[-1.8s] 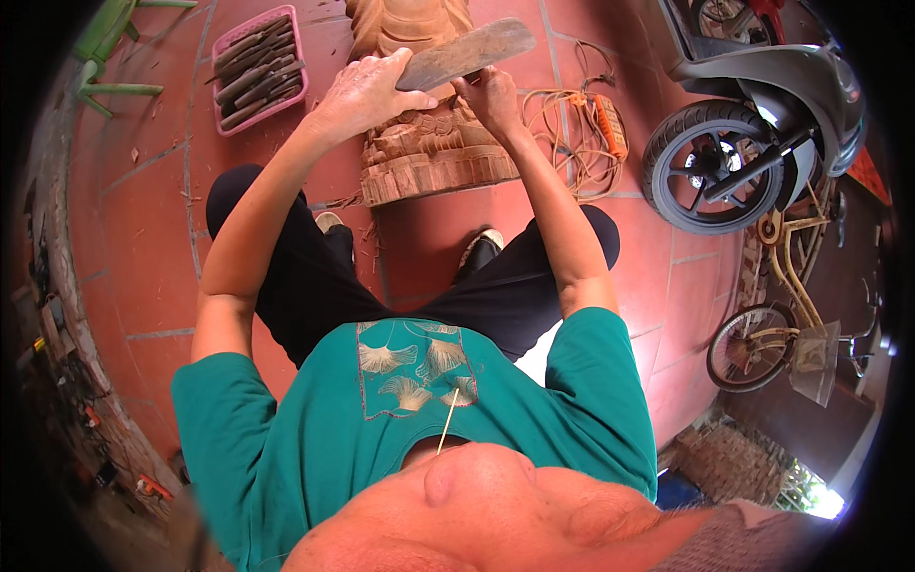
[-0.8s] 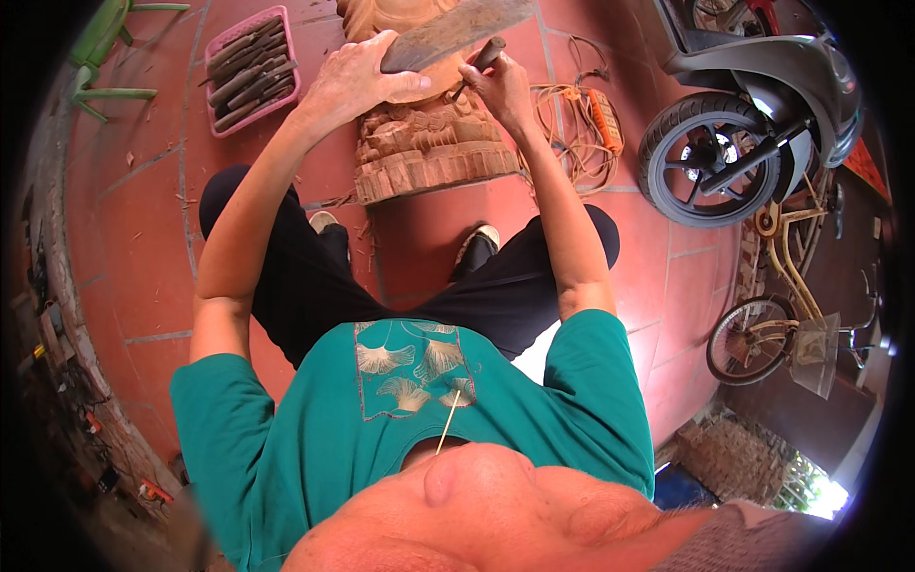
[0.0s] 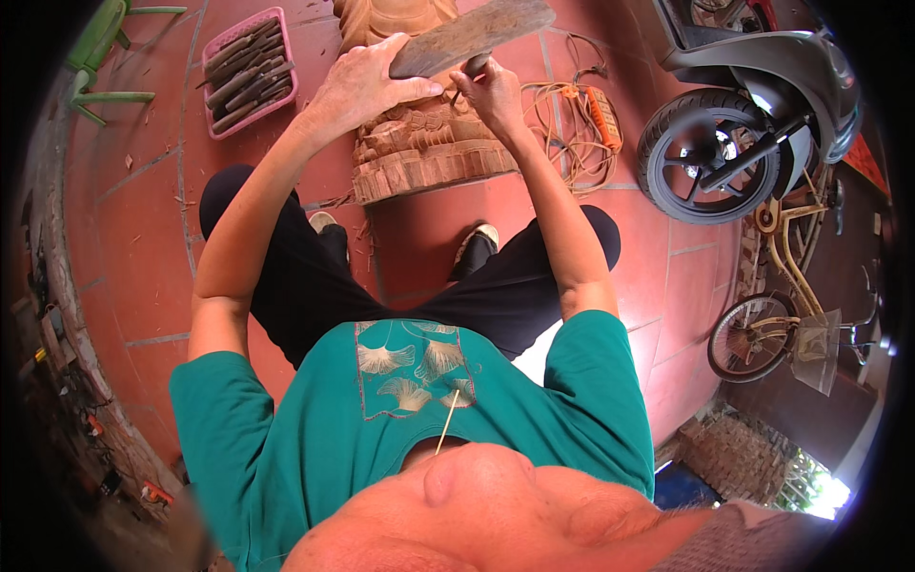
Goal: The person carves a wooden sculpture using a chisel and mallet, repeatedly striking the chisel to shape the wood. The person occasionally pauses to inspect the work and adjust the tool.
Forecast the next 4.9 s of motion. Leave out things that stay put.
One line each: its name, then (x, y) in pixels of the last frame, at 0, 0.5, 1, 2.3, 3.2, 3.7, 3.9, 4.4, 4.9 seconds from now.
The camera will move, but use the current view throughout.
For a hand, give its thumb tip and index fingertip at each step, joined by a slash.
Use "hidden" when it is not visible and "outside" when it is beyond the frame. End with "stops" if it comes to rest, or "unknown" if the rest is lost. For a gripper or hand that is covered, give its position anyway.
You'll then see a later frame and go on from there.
long flat wooden mallet: (427, 51) (425, 53) (427, 54) (436, 73) (441, 71) (441, 71) (436, 73) (447, 74) (448, 73)
wood-handled carving chisel: (470, 71) (469, 72) (484, 75) (475, 84) (489, 81) (478, 87) (480, 85) (495, 87) (490, 87)
left hand: (441, 90)/(408, 49) (437, 93)/(406, 53) (439, 94)/(410, 51) (441, 110)/(413, 59) (447, 110)/(420, 63) (448, 114)/(417, 64) (442, 113)/(413, 60) (449, 117)/(419, 61) (457, 118)/(428, 62)
right hand: (450, 75)/(465, 72) (449, 75)/(465, 75) (462, 80)/(472, 80) (457, 81)/(465, 75) (467, 84)/(473, 80) (459, 87)/(468, 79) (459, 87)/(467, 80) (470, 92)/(474, 87) (470, 91)/(476, 87)

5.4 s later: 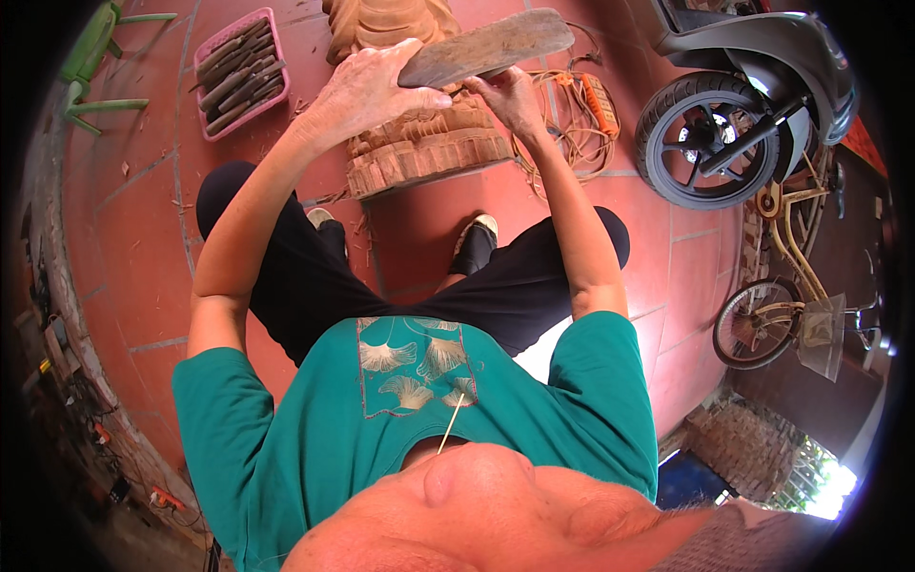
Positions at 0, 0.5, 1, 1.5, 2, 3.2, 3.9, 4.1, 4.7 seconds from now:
long flat wooden mallet: (437, 61) (442, 65) (446, 71) (435, 59) (438, 63) (435, 58) (459, 65) (456, 66) (316, 50)
wood-handled carving chisel: (486, 76) (484, 81) (487, 86) (491, 76) (484, 80) (494, 74) (487, 82) (485, 80) (540, 43)
left hand: (446, 104)/(420, 52) (450, 109)/(421, 55) (447, 113)/(418, 56) (442, 100)/(410, 48) (444, 104)/(415, 48) (443, 99)/(410, 45) (464, 101)/(433, 52) (458, 100)/(428, 54) outside
right hand: (465, 78)/(469, 74) (459, 83)/(466, 74) (457, 84)/(463, 74) (471, 83)/(475, 77) (465, 85)/(470, 78) (476, 82)/(478, 73) (469, 87)/(472, 79) (469, 84)/(473, 78) (530, 37)/(534, 32)

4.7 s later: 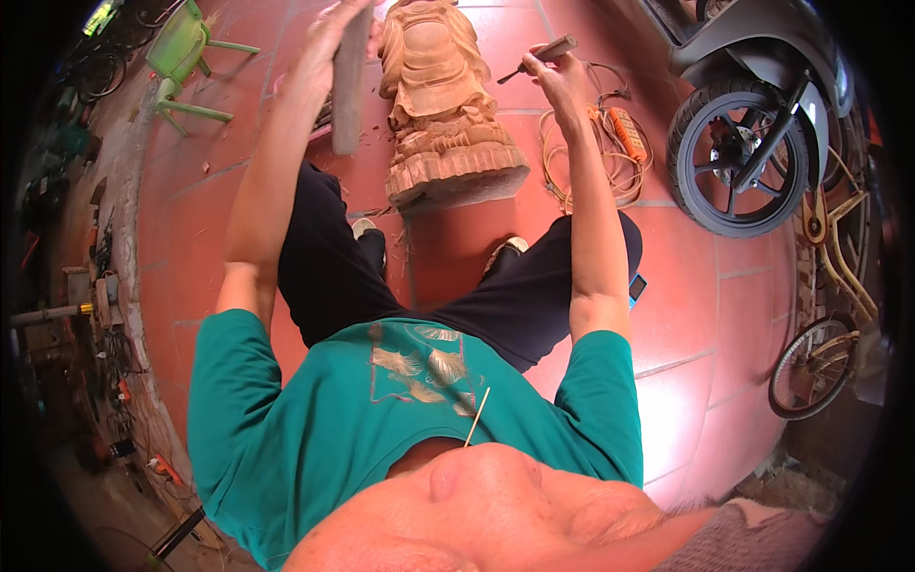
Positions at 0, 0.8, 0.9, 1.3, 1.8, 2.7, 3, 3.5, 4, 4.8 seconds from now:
long flat wooden mallet: (350, 64) (383, 47) (400, 43) (420, 49) (444, 63) (451, 63) (435, 57) (420, 61) (416, 65) (421, 57)
wood-handled carving chisel: (535, 60) (554, 69) (553, 77) (517, 86) (513, 95) (504, 98) (551, 98) (526, 106) (531, 118) (538, 109)
left hand: outside/(370, 1) (426, 25)/(421, 28) (431, 35)/(425, 38) (420, 71)/(420, 57) (447, 83)/(448, 65) (446, 83)/(443, 45) (439, 80)/(436, 56) (424, 85)/(429, 62) (419, 87)/(422, 61) (430, 81)/(432, 59)
right hand: (524, 55)/(530, 52) (548, 56)/(552, 60) (541, 66)/(545, 66) (506, 85)/(511, 81) (501, 98)/(507, 92) (494, 103)/(499, 95) (545, 92)/(554, 85) (517, 102)/(525, 95) (516, 104)/(531, 104) (527, 103)/(536, 99)

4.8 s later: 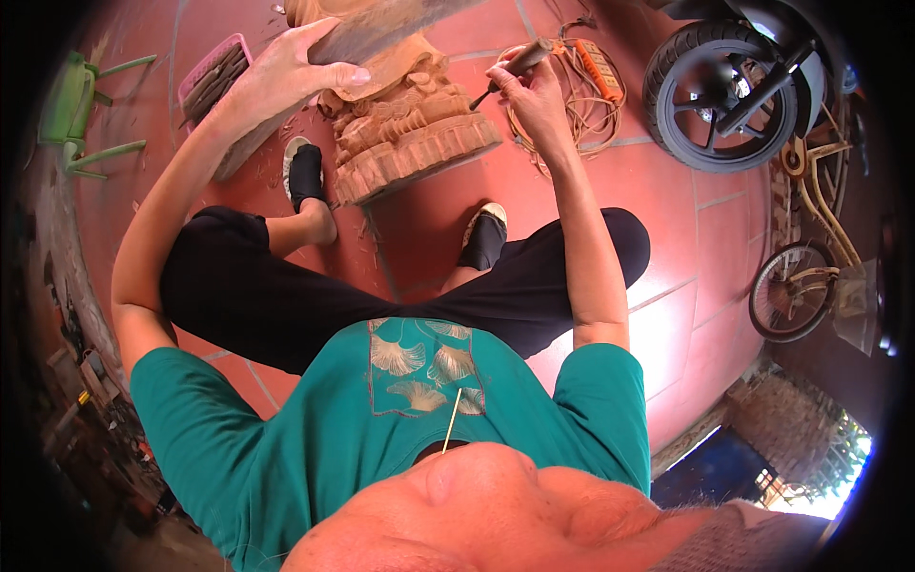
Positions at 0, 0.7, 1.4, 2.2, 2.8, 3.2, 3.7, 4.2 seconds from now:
long flat wooden mallet: (346, 39) (359, 42) (404, 22) (418, 26) (423, 21) (436, 21) (430, 31) (427, 31)
wood-handled carving chisel: (508, 71) (496, 53) (487, 59) (477, 56) (485, 60) (483, 63) (488, 67) (497, 71)
left hand: (366, 74)/(361, 34) (371, 76)/(364, 38) (412, 51)/(407, 16) (415, 54)/(403, 10) (428, 51)/(414, 11) (438, 55)/(422, 14) (428, 62)/(411, 27) (432, 63)/(415, 24)
right hand: (493, 67)/(503, 58) (486, 52)/(498, 47) (470, 57)/(482, 56) (460, 56)/(469, 55) (471, 56)/(479, 56) (469, 59)/(477, 61) (477, 60)/(486, 61) (480, 67)/(488, 72)

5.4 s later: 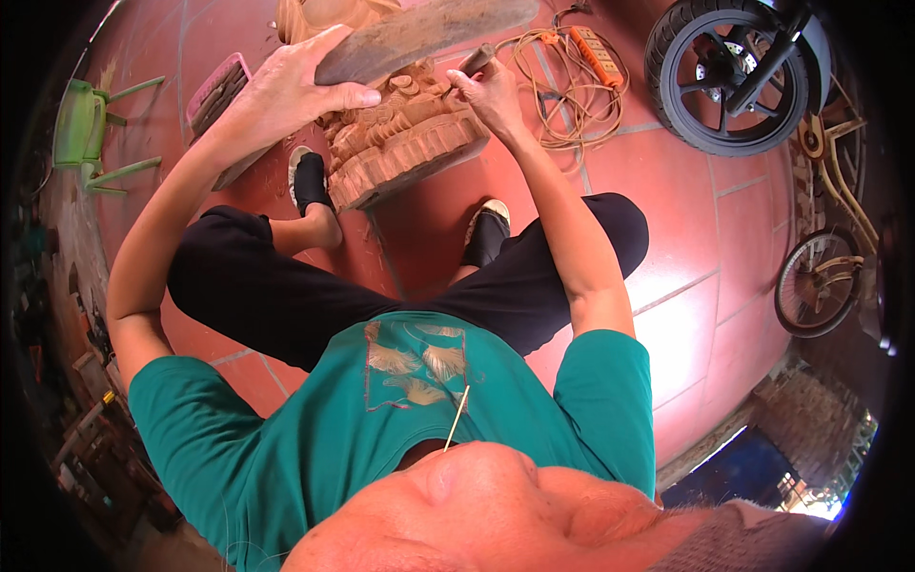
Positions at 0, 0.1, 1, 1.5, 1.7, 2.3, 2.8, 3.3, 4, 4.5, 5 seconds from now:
long flat wooden mallet: (365, 53) (362, 53) (395, 69) (400, 71) (406, 73) (401, 64) (406, 74) (377, 52) (329, 65) (335, 67) (342, 65)
wood-handled carving chisel: (467, 70) (470, 72) (478, 76) (475, 82) (475, 85) (480, 81) (478, 87) (480, 72) (428, 78) (430, 75) (415, 76)
left hand: (371, 100)/(351, 40) (375, 101)/(354, 37) (394, 114)/(378, 50) (400, 114)/(389, 55) (400, 115)/(389, 58) (398, 108)/(382, 49) (399, 116)/(391, 57) (381, 90)/(368, 32) (334, 106)/(328, 58) (341, 106)/(334, 54) (346, 101)/(330, 46)
right hand: (446, 75)/(457, 72) (449, 76)/(460, 73) (456, 79)/(464, 78) (454, 79)/(462, 74) (451, 82)/(460, 77) (458, 82)/(465, 82) (457, 82)/(459, 81) (461, 74)/(467, 68) (404, 94)/(409, 70) (404, 86)/(414, 68) (396, 84)/(409, 70)

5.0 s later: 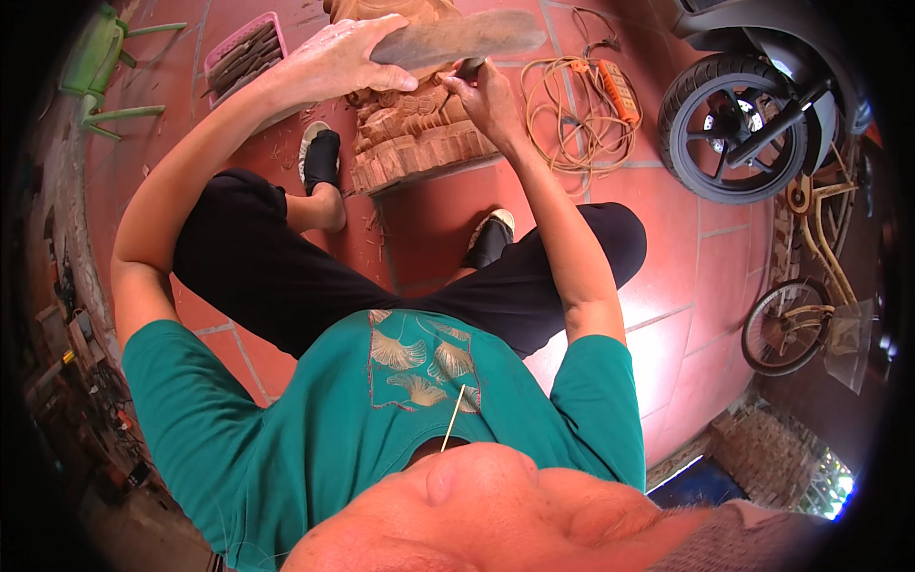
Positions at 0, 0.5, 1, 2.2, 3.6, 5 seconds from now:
long flat wooden mallet: (412, 46) (414, 49) (416, 44) (416, 45) (403, 46) (380, 86)
left hand: (410, 81)/(401, 24) (414, 85)/(405, 27) (413, 81)/(407, 21) (415, 84)/(410, 25) (392, 93)/(386, 29) (408, 117)/(387, 78)
right hand: (444, 78)/(458, 68) (452, 82)/(465, 71) (460, 84)/(468, 74) (450, 87)/(461, 74) (442, 78)/(453, 66) (439, 93)/(445, 83)

